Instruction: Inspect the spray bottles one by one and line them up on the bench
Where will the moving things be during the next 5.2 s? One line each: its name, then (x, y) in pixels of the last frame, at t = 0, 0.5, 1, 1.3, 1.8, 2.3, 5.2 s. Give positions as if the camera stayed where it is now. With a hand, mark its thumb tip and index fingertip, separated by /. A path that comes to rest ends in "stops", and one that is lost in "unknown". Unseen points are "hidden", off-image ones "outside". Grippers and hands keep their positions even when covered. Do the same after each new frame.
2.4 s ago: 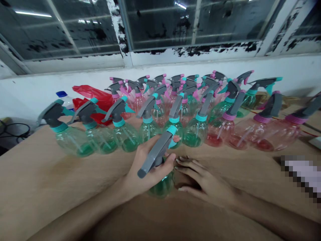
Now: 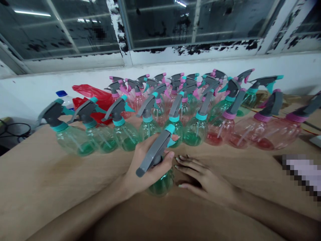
green spray bottle with grey and teal trigger: (159, 166) (158, 166) (158, 166) (159, 166) (159, 166) hidden (19, 152)

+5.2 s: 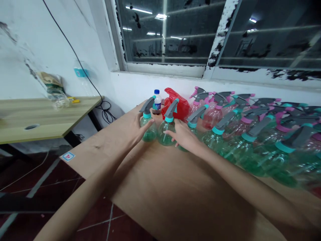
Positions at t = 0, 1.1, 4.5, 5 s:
green spray bottle with grey and teal trigger: hidden (289, 203) (309, 184) (306, 184)
left hand: (153, 120)/(147, 113) (263, 187)/(240, 148) (280, 169)/(279, 157) (279, 168)/(280, 157)

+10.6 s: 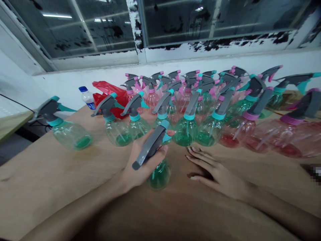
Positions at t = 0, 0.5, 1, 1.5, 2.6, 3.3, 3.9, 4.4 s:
left hand: (167, 147)/(173, 132) (167, 147)/(172, 132) (167, 148)/(172, 133) (165, 150)/(170, 146) (166, 146)/(171, 134) (166, 146)/(171, 134) (167, 146)/(172, 134) (166, 149)/(172, 142)

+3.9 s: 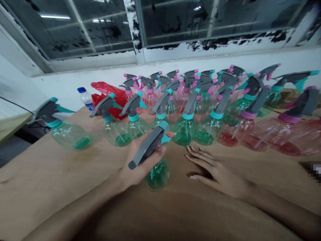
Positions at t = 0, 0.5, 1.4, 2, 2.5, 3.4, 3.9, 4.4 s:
green spray bottle with grey and teal trigger: (155, 161) (153, 163) (86, 168) (82, 149) (87, 137) (88, 129) stops
green spray bottle with grey and teal trigger: (113, 125) (113, 125) (113, 125) (113, 125) (114, 129) (118, 129) (106, 161) (148, 175)
left hand: (166, 146)/(171, 134) (164, 149)/(171, 142) (95, 164)/(95, 156) (83, 147)/(84, 140) (88, 137)/(87, 130) (80, 148)/(60, 132) (95, 170)/(95, 139) (161, 162)/(165, 148)
right hand: (194, 177)/(186, 155) (194, 177)/(186, 156) (173, 177)/(169, 161) (102, 147)/(109, 137) (106, 138)/(114, 123) (107, 136)/(120, 121) (103, 174)/(109, 154) (143, 195)/(153, 161)

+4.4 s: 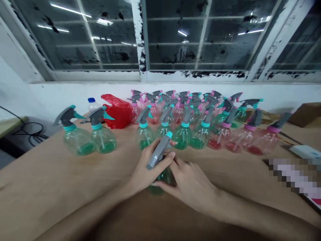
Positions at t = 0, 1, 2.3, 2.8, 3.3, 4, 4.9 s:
green spray bottle with grey and teal trigger: (160, 167) (168, 150) stops
left hand: (172, 153)/(174, 144) (175, 141)/(184, 133) (174, 143)/(184, 136) (174, 141)/(181, 133) (173, 142)/(181, 131) (172, 143)/(178, 139) (175, 141)/(182, 132)
right hand: (157, 183)/(162, 158) (186, 180)/(177, 160) (187, 177)/(178, 160) unknown

